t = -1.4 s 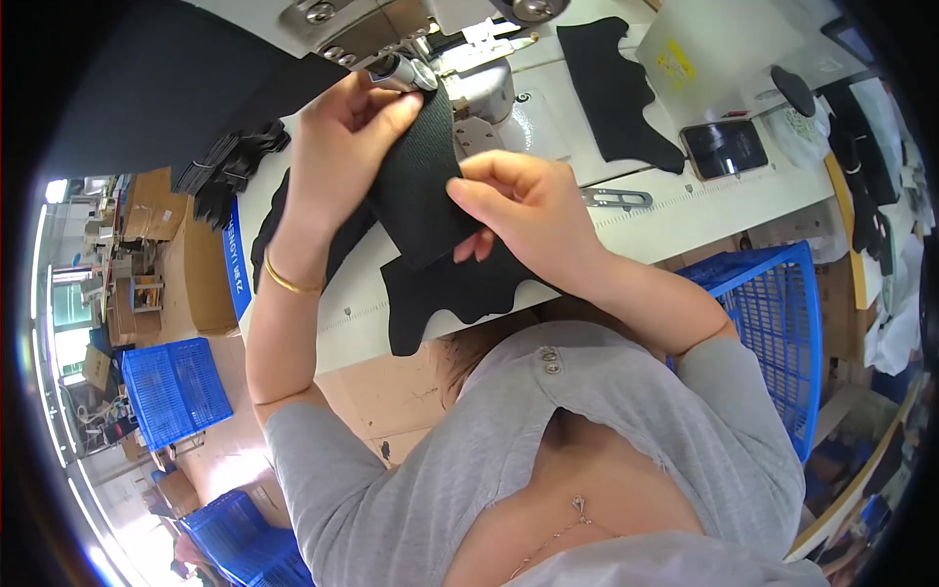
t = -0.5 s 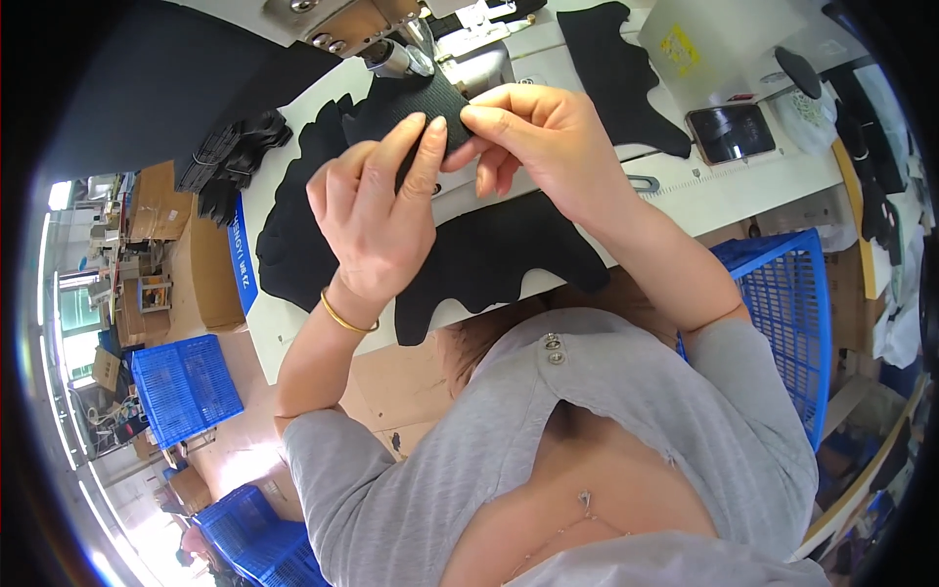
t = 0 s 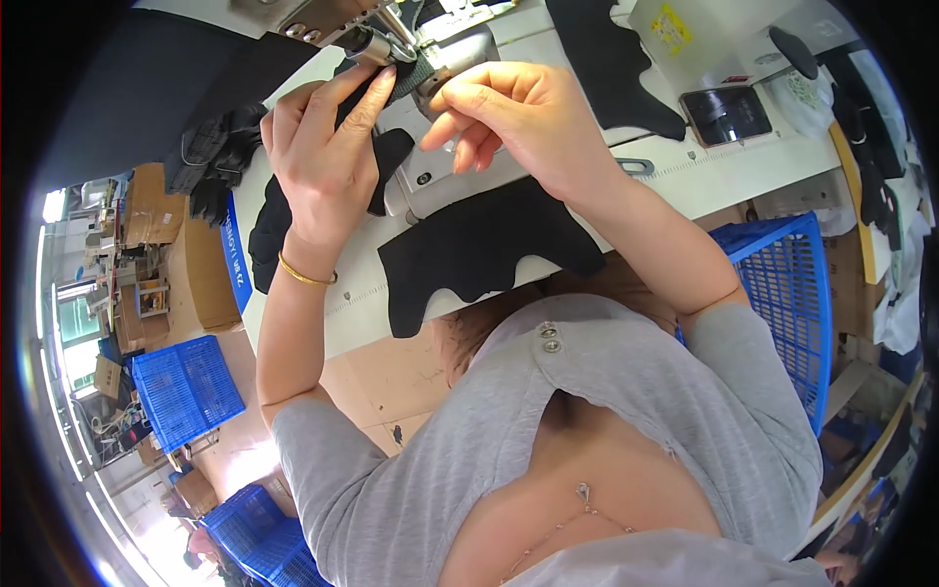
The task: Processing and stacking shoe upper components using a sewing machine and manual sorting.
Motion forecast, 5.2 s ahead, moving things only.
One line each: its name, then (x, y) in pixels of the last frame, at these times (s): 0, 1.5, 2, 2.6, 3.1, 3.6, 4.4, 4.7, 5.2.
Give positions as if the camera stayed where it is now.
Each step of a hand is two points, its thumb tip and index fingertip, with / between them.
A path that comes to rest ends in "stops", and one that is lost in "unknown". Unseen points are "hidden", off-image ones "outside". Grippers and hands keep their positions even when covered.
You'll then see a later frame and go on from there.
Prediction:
black fabric shoe upper piece: (367, 85) (328, 181) (276, 210) stops
black fabric shoe upper piece: (481, 242) (480, 238) (330, 262) (251, 233) (402, 148) (404, 129) (399, 117) (397, 95) (368, 80)
black fabric shoe upper piece: hidden hidden (483, 242) (444, 243) (470, 238) stops
left hand: (353, 116)/(389, 73) (343, 223)/(315, 178) (316, 168)/(315, 141) (206, 145)/(204, 138) (399, 81)/(402, 73) (396, 72)/(400, 58) (467, 172)/(473, 161) (444, 152)/(446, 132) (385, 119)/(399, 97)
right hand: (451, 85)/(435, 109) (547, 201)/(544, 175) (515, 164)/(508, 180) (482, 227)/(490, 238) (455, 123)/(458, 141) (452, 105)/(452, 125) (484, 127)/(482, 156) (462, 116)/(455, 144) (426, 100)/(416, 126)

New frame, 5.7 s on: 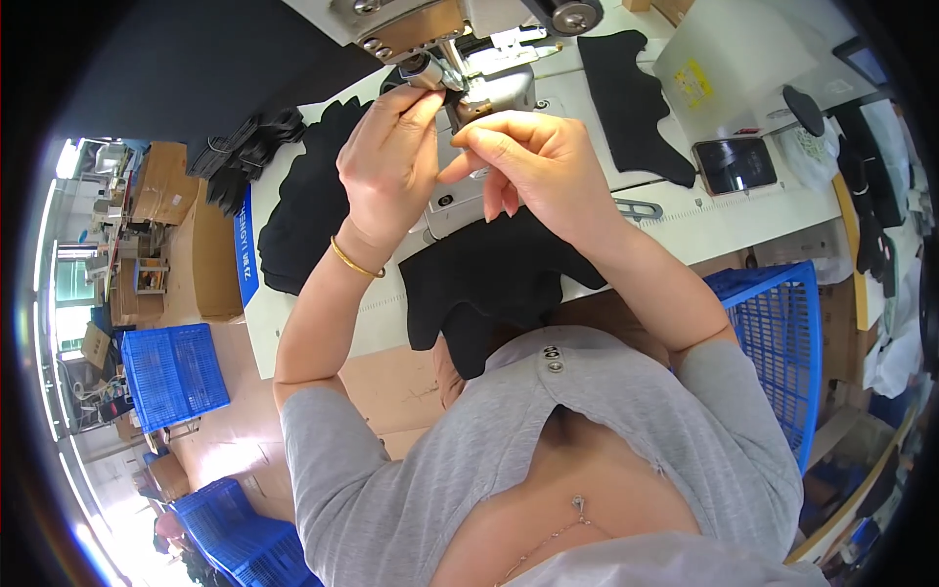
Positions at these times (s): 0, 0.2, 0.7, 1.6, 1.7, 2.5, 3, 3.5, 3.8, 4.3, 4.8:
black fabric shoe upper piece: (399, 81) (395, 79) (412, 198) (425, 195) (418, 187) (442, 147) (429, 105) (396, 108) (387, 95) (368, 102) (312, 200)
left hand: (424, 113)/(433, 93) (420, 112)/(427, 89) (398, 175)/(382, 116) (436, 91)/(440, 86) (431, 94)/(432, 86) (467, 203)/(482, 170) (417, 161)/(442, 119) (392, 126)/(427, 91) (384, 116)/(409, 81) (330, 146)/(337, 128) (393, 212)/(370, 173)
right hand: (477, 131)/(461, 155) (472, 137)/(457, 157) (449, 284)/(413, 273) (459, 165)/(459, 187) (455, 165)/(454, 185) (500, 135)/(489, 164) (484, 114)/(465, 137) (482, 134)/(468, 160) (497, 165)/(496, 179) (561, 237)/(566, 202) (551, 220)/(549, 198)

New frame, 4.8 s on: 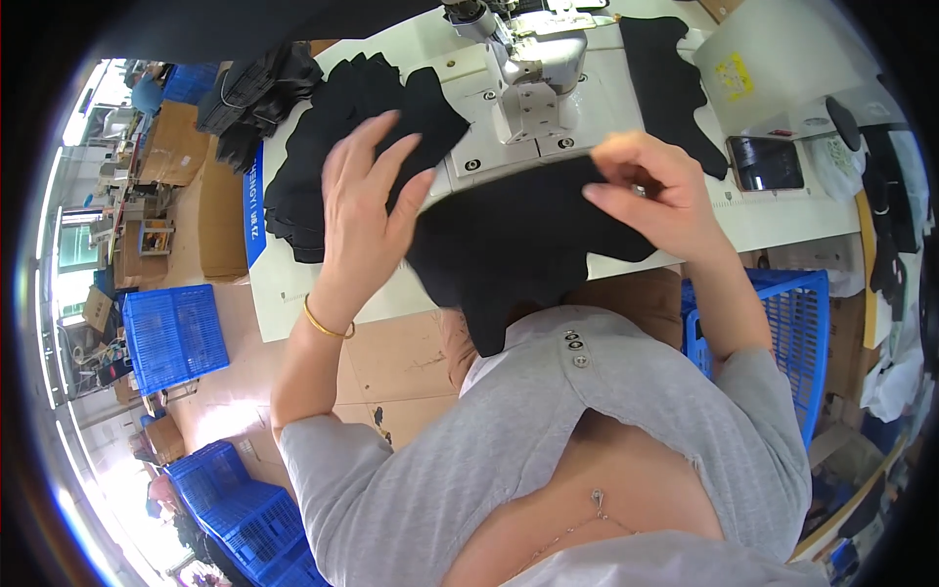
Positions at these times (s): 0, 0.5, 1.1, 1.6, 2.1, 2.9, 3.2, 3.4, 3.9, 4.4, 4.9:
black fabric shoe upper piece: (516, 220) (478, 123) (488, 112) (503, 88) (474, 60) (430, 33) (422, 80) (404, 125) (492, 173) (458, 158) (477, 148)
left hand: (417, 172)/(395, 129) (493, 59)/(496, 37) (485, 58)/(478, 37) (529, 155)/(539, 131) (463, 101)/(486, 83) (450, 65)/(472, 41) (411, 70)/(388, 43) (384, 98)/(369, 56) (484, 73)/(488, 70) (477, 53)/(478, 39) (473, 68)/(445, 33)
right hand: (591, 194)/(590, 170) (538, 100)/(523, 114) (554, 97)/(534, 118) (559, 114)/(543, 141) (515, 91)/(492, 112) (509, 102)/(488, 126) (510, 119)/(489, 125) (439, 257)/(409, 254) (505, 120)/(508, 157) (485, 94)/(463, 105) (538, 142)/(513, 154)

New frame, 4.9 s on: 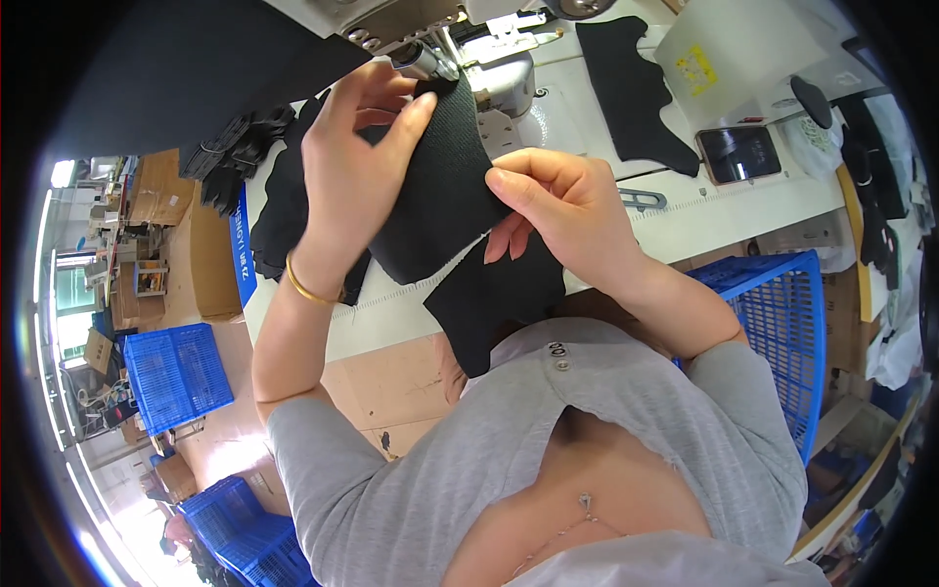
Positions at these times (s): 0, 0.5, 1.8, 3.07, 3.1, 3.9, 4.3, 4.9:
black fabric shoe upper piece: (437, 183) (440, 138) (391, 107) (277, 190) stops
black fabric shoe upper piece: (502, 289) (502, 289) (502, 289) (409, 258) (352, 308) (428, 154) (439, 146) (426, 114)
left hand: (426, 103)/(397, 71) (454, 198)/(479, 164) (372, 128)/(379, 89) (361, 215)/(348, 191) (286, 216)/(273, 192) (437, 85)/(432, 78) (418, 97)/(400, 72) (472, 172)/(460, 152)
right hand: (493, 172)/(472, 185) (509, 128)/(491, 150) (542, 172)/(543, 169) (568, 201)/(563, 205) (570, 203)/(564, 206) (482, 133)/(467, 156) (501, 137)/(483, 165) (483, 145)/(473, 182)

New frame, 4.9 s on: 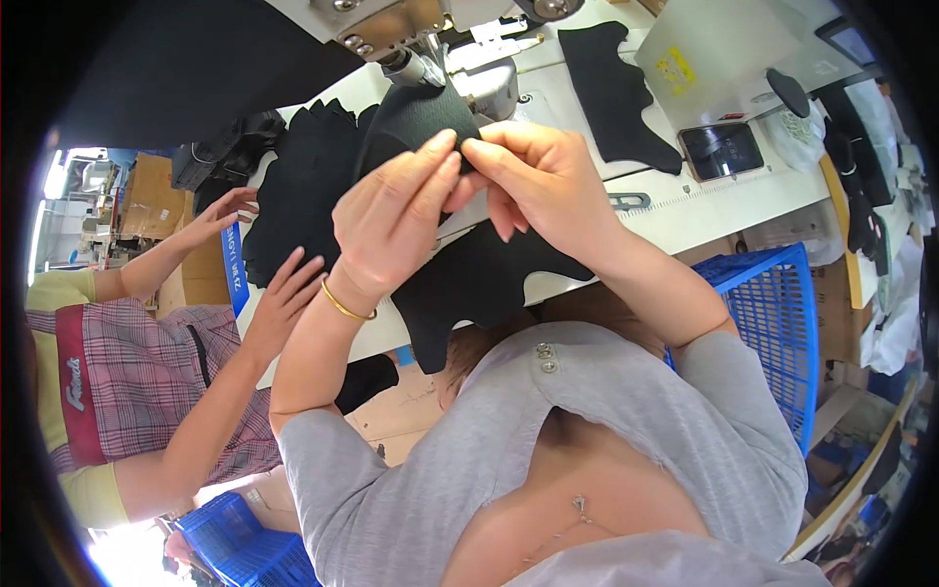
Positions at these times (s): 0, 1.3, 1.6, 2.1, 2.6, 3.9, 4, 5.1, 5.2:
black fabric shoe upper piece: (418, 117) (380, 108) (382, 135) (352, 193) (418, 243) (428, 154) (427, 143) (361, 88) (355, 85)
left hand: (461, 174)/(450, 153) (354, 107)/(338, 70) (376, 158)/(355, 85) (335, 207)/(333, 185) (429, 107)/(433, 94) (448, 224)/(466, 186) (448, 215)/(465, 174) (377, 118)/(405, 87) (376, 117)/(402, 88)
right hand: (472, 146)/(463, 182) (464, 145)/(446, 157) (430, 307)/(388, 289) (408, 301)/(368, 286) (437, 160)/(427, 181) (486, 153)/(485, 198) (485, 146)/(483, 190) (469, 175)/(475, 185) (514, 214)/(533, 199)

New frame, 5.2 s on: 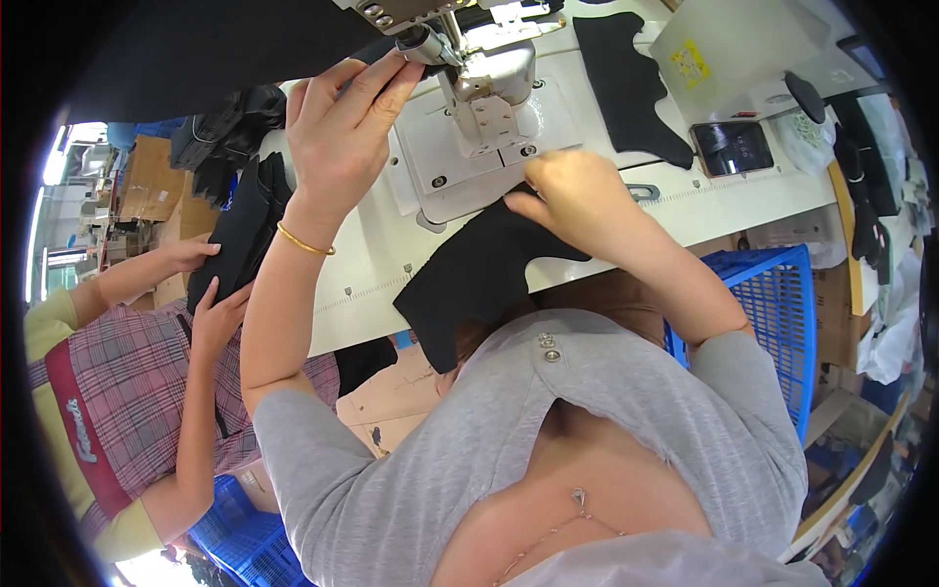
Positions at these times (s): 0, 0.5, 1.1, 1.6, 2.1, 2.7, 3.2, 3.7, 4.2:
black fabric shoe upper piece: (367, 59) (399, 81) (343, 255) (343, 255) (343, 255) (343, 255) hidden hidden hidden
black fabric shoe upper piece: (477, 267) (481, 264) (429, 151) (440, 131) (453, 119) (438, 82) (402, 62) (387, 58) (403, 149)
left hand: (385, 93)/(414, 64) (378, 118)/(375, 94) (432, 71)/(434, 60) (430, 67)/(427, 56) (483, 192)/(482, 181) (457, 135)/(451, 114) (421, 105)/(440, 79) (420, 97)/(436, 68) (378, 136)/(357, 105)
right hand: (523, 199)/(542, 184) (542, 227)/(553, 196) (474, 131)/(467, 135) (477, 122)/(472, 130) (530, 143)/(511, 173) (475, 112)/(458, 139) (481, 102)/(458, 127) (471, 116)/(454, 144) (445, 269)/(411, 235)

